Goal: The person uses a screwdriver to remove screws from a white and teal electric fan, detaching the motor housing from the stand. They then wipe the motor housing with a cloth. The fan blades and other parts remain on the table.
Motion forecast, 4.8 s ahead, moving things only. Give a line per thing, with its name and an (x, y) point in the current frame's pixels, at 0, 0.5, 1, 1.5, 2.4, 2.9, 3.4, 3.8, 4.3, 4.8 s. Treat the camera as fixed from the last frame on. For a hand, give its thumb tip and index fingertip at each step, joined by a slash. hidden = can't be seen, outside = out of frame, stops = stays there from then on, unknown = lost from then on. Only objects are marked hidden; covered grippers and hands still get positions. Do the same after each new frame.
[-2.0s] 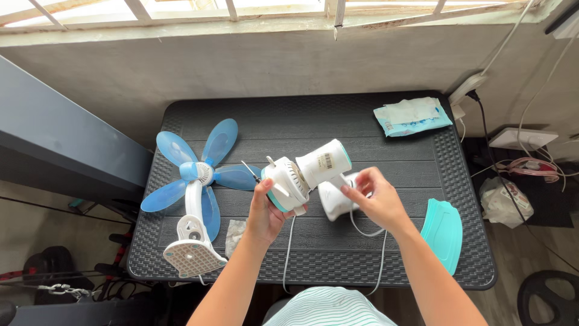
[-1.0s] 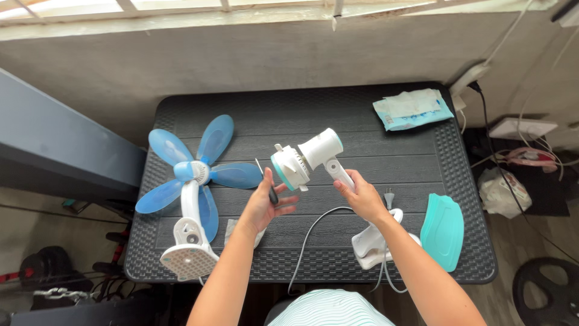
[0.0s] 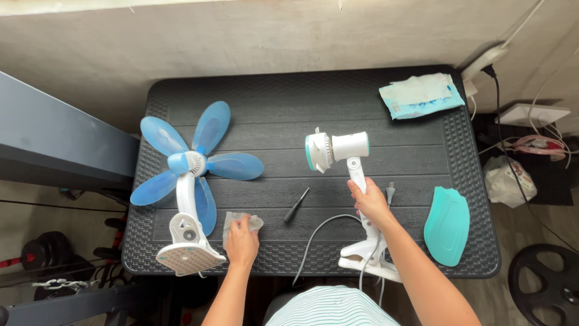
white and teal clip fan without blades: (349, 152) (345, 157) (340, 169) (350, 177) (342, 161) (334, 170) (342, 171) (344, 172) (332, 185) (345, 202)
crumpled off-white cloth: (242, 226) (283, 162) (267, 168) (330, 154) (293, 185) (289, 184) (295, 180) (301, 182) (291, 176) (312, 193)
left hand: (256, 230)/(247, 216) (276, 156)/(264, 137) (270, 169)/(270, 157) (354, 193)/(352, 163) (301, 188)/(288, 161) (289, 183)/(287, 152) (289, 167)/(299, 157) (303, 202)/(305, 165) (286, 177)/(288, 161) (303, 181)/(309, 170)
right hand: (349, 182)/(353, 184) (354, 180)/(352, 193) (352, 195)/(351, 198) (351, 192)/(355, 180) (359, 191)/(353, 190) (352, 198)/(350, 191) (349, 192)/(340, 187) (342, 194)/(341, 181) (341, 201)/(337, 178) (339, 191)/(317, 176)

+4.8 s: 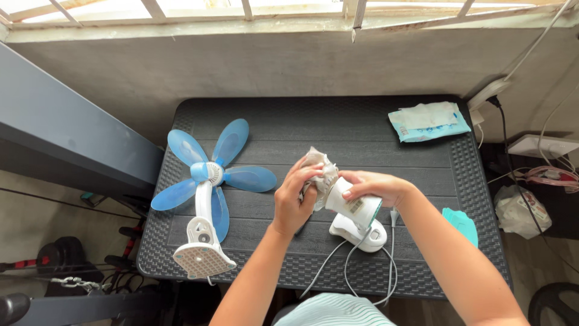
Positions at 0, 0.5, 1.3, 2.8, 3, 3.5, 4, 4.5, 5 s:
white and teal clip fan without blades: (351, 205) (349, 200) (350, 198) (342, 207) (342, 207) (333, 208) (332, 208) (325, 213) (322, 215)
crumpled off-white cloth: (319, 174) (303, 184) (309, 187) (300, 168) (280, 156) (308, 167) (303, 168) (308, 176) (308, 171)
left hand: (313, 181)/(319, 171) (306, 189)/(299, 172) (308, 187)/(306, 178) (297, 148)/(293, 145) (267, 146)/(274, 145) (312, 163)/(298, 167) (307, 169)/(300, 165) (311, 177)/(313, 162) (310, 172)/(309, 167)
right hand: (346, 194)/(326, 182) (344, 194)/(338, 171) (347, 192)/(343, 171) (339, 206)/(336, 174) (340, 205)/(337, 173) (328, 208)/(332, 172) (327, 210)/(336, 169) (320, 216)/(331, 173) (317, 220)/(328, 177)

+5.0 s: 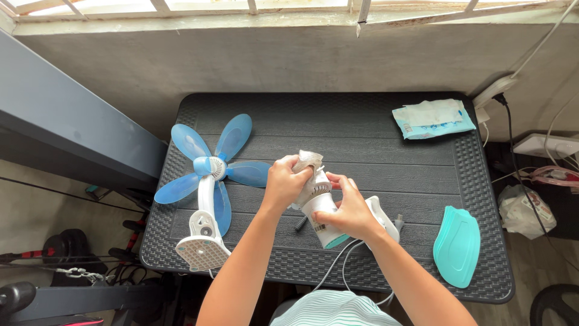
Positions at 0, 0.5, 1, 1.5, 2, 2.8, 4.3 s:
white and teal clip fan without blades: (322, 213) (337, 203) (348, 193) (368, 189) (386, 197) (399, 215) (392, 214)
crumpled off-white cloth: (308, 169) (261, 141) (316, 163) (318, 148) (320, 167) (380, 187) (362, 172)
left hand: (310, 170)/(310, 165) (246, 131)/(244, 121) (318, 168)/(319, 153) (314, 160)/(321, 146) (316, 163)/(323, 154) (366, 191)/(382, 177) (363, 185)/(370, 162)
right hand: (317, 218)/(328, 175) (331, 202)/(346, 166) (347, 189)/(357, 158) (375, 181)/(371, 153) (406, 187)/(383, 162) (410, 175)/(381, 184) (411, 170)/(373, 185)

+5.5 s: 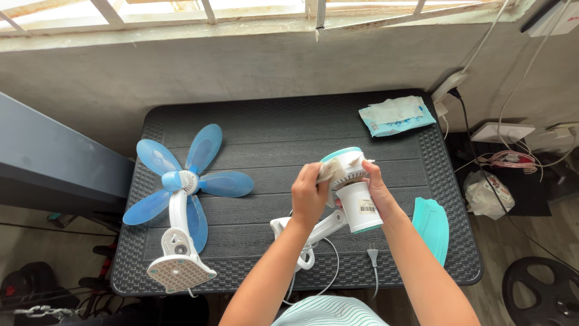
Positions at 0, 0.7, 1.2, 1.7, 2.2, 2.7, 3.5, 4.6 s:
white and teal clip fan without blades: (357, 206) (365, 212) (368, 215) (369, 211) (369, 212) (366, 214) (366, 219) (371, 218)
crumpled off-white cloth: (331, 174) (340, 175) (317, 180) (339, 185) (337, 188) (332, 187) (343, 180) (345, 182)
left hand: (325, 174)/(323, 169) (343, 180)/(338, 173) (316, 173)/(315, 161) (341, 200)/(345, 184) (341, 196)/(341, 183) (336, 198)/(338, 184) (342, 197)/(351, 178) (353, 178)/(350, 180)
right hand: (368, 161)/(337, 179) (387, 170)/(348, 185) (389, 174)/(346, 183) (393, 174)/(353, 179) (395, 175)/(354, 182) (390, 174)/(351, 184) (392, 178)/(352, 183) (374, 183)/(361, 185)

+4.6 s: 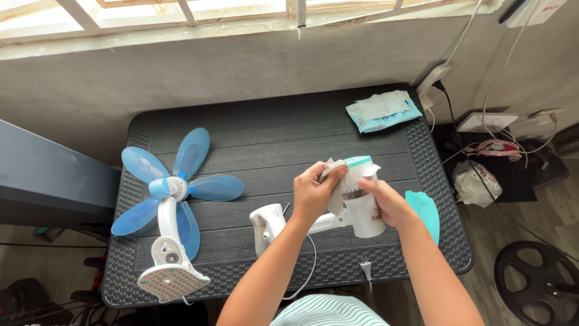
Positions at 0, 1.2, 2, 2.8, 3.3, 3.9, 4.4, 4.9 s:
crumpled off-white cloth: (334, 178) (338, 167) (338, 176) (338, 168) (342, 170) (341, 176) (365, 169) (343, 171)
left hand: (341, 173)/(338, 176) (336, 171)/(338, 167) (340, 182)/(330, 170) (330, 167)/(345, 151) (351, 185)/(347, 173) (336, 180)/(339, 168) (358, 162)/(356, 160) (345, 179)/(343, 171)
right hand: (363, 177)/(350, 180) (356, 176)/(351, 177) (365, 175)/(348, 182) (363, 176)/(348, 184) (362, 174)/(349, 184) (365, 174)/(346, 187) (372, 171)/(352, 191) (377, 176)/(353, 185)

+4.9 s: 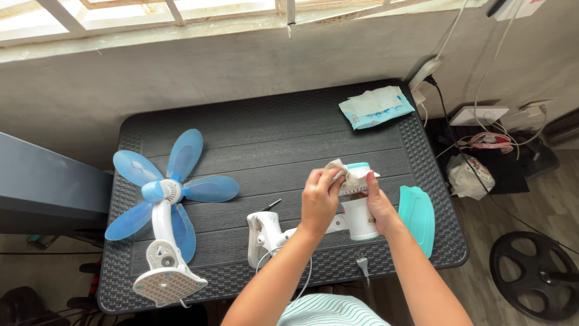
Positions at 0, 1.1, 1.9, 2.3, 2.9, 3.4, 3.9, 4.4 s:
crumpled off-white cloth: (338, 171) (359, 167) (319, 188) (333, 169) (339, 192) (332, 193) (324, 196) (335, 192)
left hand: (341, 179)/(339, 171) (358, 176)/(360, 168) (325, 186)/(323, 184) (339, 178)/(332, 174) (340, 205)/(343, 190) (340, 212)/(342, 188) (323, 202)/(321, 188) (346, 188)/(340, 191)
right hand: (373, 174)/(349, 184) (362, 182)/(351, 182) (371, 177)/(353, 180) (372, 173)/(352, 182) (372, 175)/(354, 186) (379, 175)/(357, 185) (380, 184)/(350, 186) (369, 179)/(355, 183)

